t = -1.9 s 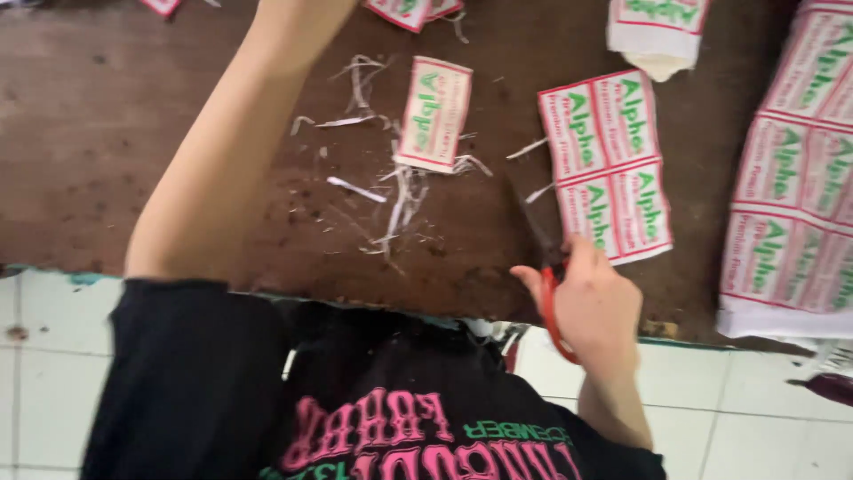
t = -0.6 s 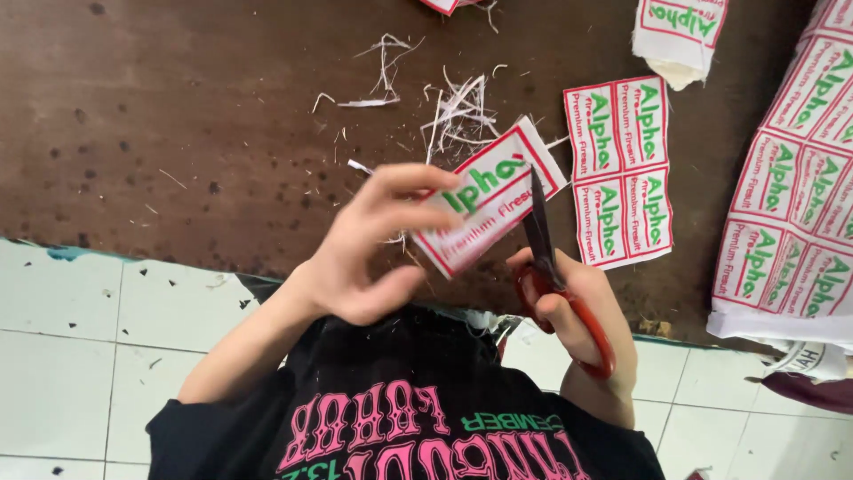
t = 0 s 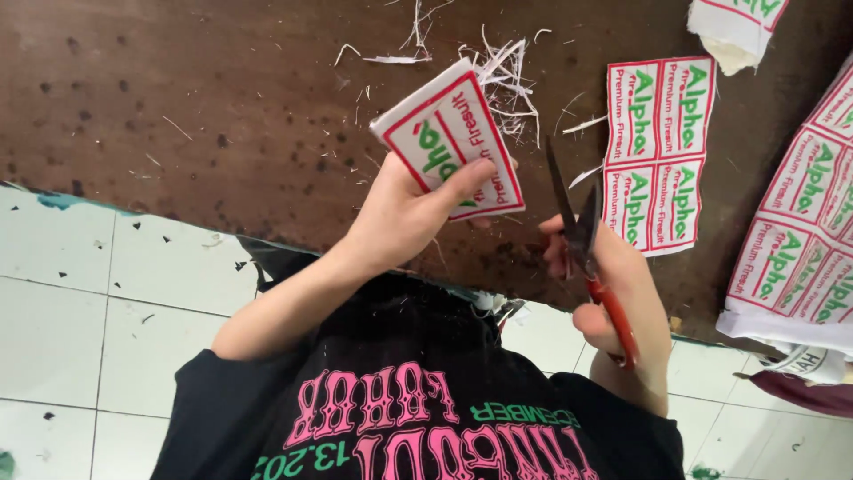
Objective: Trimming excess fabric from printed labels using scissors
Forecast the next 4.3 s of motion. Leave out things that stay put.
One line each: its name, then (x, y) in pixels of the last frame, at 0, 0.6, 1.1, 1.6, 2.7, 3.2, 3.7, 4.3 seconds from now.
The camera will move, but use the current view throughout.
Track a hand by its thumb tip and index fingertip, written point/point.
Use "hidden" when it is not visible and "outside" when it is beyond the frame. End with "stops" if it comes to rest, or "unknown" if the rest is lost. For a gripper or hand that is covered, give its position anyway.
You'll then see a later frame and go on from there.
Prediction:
red-handled scissors: (584, 263) (569, 243) (567, 248) (562, 247) (532, 232) (532, 232) (526, 239) (527, 237)
single Alpha fabric label: (450, 144) (452, 158) (451, 165) (440, 161) (427, 168) (427, 162) (439, 177) (450, 178)
left hand: (488, 169)/(498, 163) (495, 192)/(507, 181) (494, 194)/(505, 183) (490, 190)/(499, 182) (476, 192)/(477, 181) (465, 181)/(477, 163) (477, 193)/(482, 183) (488, 207)/(487, 175)
right hand: (581, 342)/(545, 229) (509, 301)/(579, 193) (514, 308)/(572, 206) (507, 309)/(566, 204) (482, 290)/(541, 197) (484, 293)/(539, 194) (490, 287)/(529, 201) (483, 300)/(528, 193)

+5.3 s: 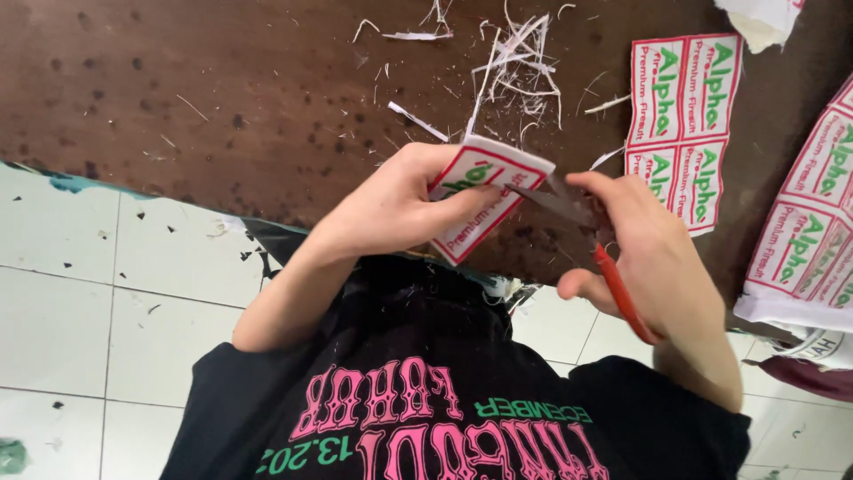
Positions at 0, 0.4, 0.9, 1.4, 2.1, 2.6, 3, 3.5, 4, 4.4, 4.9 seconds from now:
red-handled scissors: (593, 236) (586, 253) (588, 257) (583, 254) (580, 253) (580, 257) (572, 255) (565, 247) (563, 245) (555, 241) (558, 232)
single Alpha fabric label: (477, 197) (456, 223) (456, 222) (454, 219) (453, 214) (451, 215) (450, 213) (471, 222) (464, 231) stops
left hand: (495, 192)/(506, 193) (490, 209)/(486, 245) (492, 209)/(482, 245) (488, 205)/(481, 239) (487, 201)/(492, 227) (481, 203)/(488, 228) (476, 208)/(479, 228) (491, 226)/(522, 221) (480, 212)/(504, 229) (482, 219)/(490, 237) (468, 198)/(487, 201)
right hand: (555, 290)/(573, 183) (611, 287)/(539, 246) (622, 290)/(537, 249) (611, 284)/(548, 262) (613, 289)/(532, 254) (607, 287)/(540, 258) (558, 304)/(542, 229) (515, 308)/(571, 201) (512, 300)/(569, 212) (507, 305)/(557, 204) (509, 289)/(560, 204)

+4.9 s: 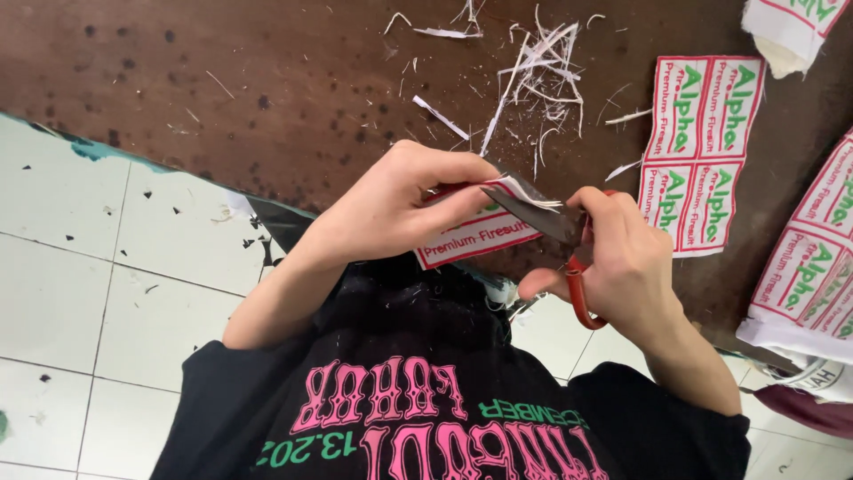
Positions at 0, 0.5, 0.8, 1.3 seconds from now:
left hand: (490, 194)/(508, 198) (492, 199)/(506, 207) (491, 203)/(498, 213) (499, 207)/(509, 219)
right hand: (519, 291)/(576, 210) (517, 289)/(567, 200) (510, 295)/(561, 194) (514, 305)/(550, 205)

